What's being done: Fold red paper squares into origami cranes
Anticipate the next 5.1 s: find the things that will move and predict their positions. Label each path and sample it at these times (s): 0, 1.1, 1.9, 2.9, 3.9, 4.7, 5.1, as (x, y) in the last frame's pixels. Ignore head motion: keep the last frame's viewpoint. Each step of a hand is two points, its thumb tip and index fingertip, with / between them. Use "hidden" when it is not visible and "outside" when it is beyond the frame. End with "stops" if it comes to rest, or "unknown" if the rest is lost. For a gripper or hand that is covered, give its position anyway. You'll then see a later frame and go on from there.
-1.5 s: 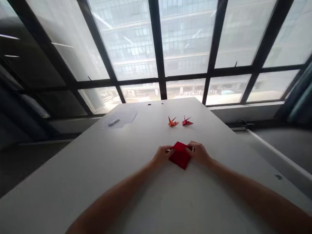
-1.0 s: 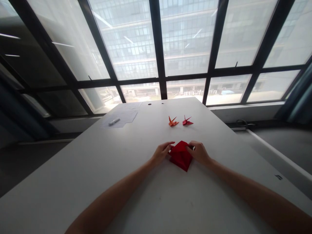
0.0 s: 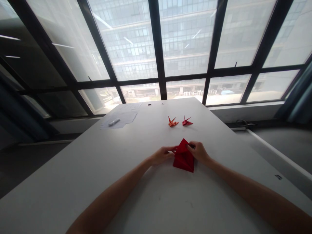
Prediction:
left hand: (177, 155)/(181, 147) (176, 150)/(177, 152) (172, 145)/(177, 146) (179, 157)/(177, 140) (176, 154)/(180, 143) (180, 156)/(180, 142) (179, 156)/(182, 144)
right hand: (186, 145)/(187, 149) (186, 146)/(184, 147) (185, 148)/(185, 153) (185, 145)/(186, 149) (188, 141)/(186, 136) (189, 147)/(188, 148) (188, 145)/(187, 137)

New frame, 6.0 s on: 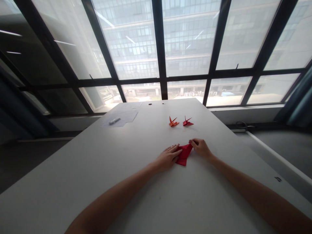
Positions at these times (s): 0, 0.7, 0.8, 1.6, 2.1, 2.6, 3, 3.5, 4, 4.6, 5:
right hand: (190, 142)/(189, 145) (190, 144)/(188, 143) (191, 142)/(189, 142) (184, 155)/(179, 145) (199, 143)/(197, 134) (184, 154)/(183, 144) (186, 151)/(187, 142) (184, 158)/(178, 147) (184, 159)/(181, 145) (186, 152)/(180, 148) (191, 150)/(181, 148)

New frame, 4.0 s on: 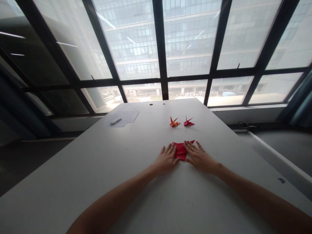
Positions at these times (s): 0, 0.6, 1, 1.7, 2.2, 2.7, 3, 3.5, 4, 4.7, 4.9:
folded red paper: (181, 151) (183, 153) (186, 155) (185, 159) (184, 156) (185, 154) (185, 154) (183, 152) (181, 149) (181, 152) (182, 152)
left hand: (181, 158)/(177, 146) (171, 147)/(176, 143) (181, 159)/(185, 156) (179, 155)/(183, 152) (181, 159)/(182, 148) (176, 154)/(177, 148) (177, 155)/(177, 150) (174, 149)/(178, 145) (172, 149)/(179, 145) (175, 152)/(181, 148) (179, 157)/(182, 146)
right hand: (185, 159)/(182, 145) (188, 152)/(181, 149) (192, 150)/(183, 148) (186, 155)/(183, 157) (187, 154)/(183, 145) (188, 152)/(188, 145) (188, 153)/(187, 146) (187, 150)/(186, 150) (190, 153)/(182, 152) (189, 152)/(183, 152) (193, 149)/(183, 146)

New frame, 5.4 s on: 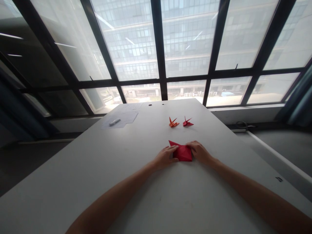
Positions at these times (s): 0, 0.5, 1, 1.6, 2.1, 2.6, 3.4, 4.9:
left hand: (179, 159)/(179, 146) (178, 156)/(181, 152) (180, 159)/(185, 155) (181, 161)/(185, 158) (181, 162)/(181, 151) (179, 157)/(182, 150) (180, 158)/(182, 148) (181, 162)/(181, 147)
right hand: (192, 148)/(184, 146) (189, 149)/(185, 146) (186, 153)/(183, 147) (188, 153)/(182, 149) (188, 152)/(183, 150) (185, 154)/(180, 154) (185, 151)/(183, 146) (185, 154)/(178, 148)

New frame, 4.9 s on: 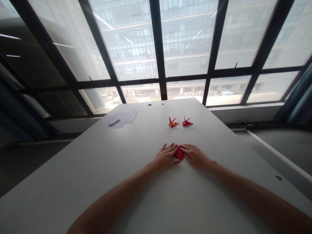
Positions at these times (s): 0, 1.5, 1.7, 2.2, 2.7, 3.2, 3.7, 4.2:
left hand: (181, 162)/(181, 147) (179, 155)/(182, 154) (177, 153)/(182, 149) (177, 157)/(184, 152) (179, 157)/(184, 151) (178, 155)/(182, 151) (179, 157)/(181, 156) (181, 158)/(181, 158)
right hand: (184, 154)/(178, 148) (184, 152)/(182, 153) (184, 151)/(183, 152) (187, 150)/(184, 152) (191, 147)/(186, 144) (189, 150)/(185, 147) (190, 152)/(187, 153) (189, 151)/(187, 153)

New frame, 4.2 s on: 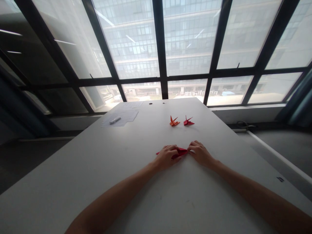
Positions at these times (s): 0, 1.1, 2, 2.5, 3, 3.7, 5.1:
left hand: (181, 158)/(181, 157) (177, 154)/(181, 155) (178, 154)/(184, 152) (177, 154)/(183, 151) (183, 161)/(185, 150) (181, 165)/(177, 149) (178, 156)/(178, 149)
right hand: (189, 151)/(187, 153) (190, 148)/(185, 144) (186, 154)/(188, 145) (182, 160)/(184, 148) (182, 159)/(184, 148) (183, 156)/(183, 144) (186, 151)/(184, 154)

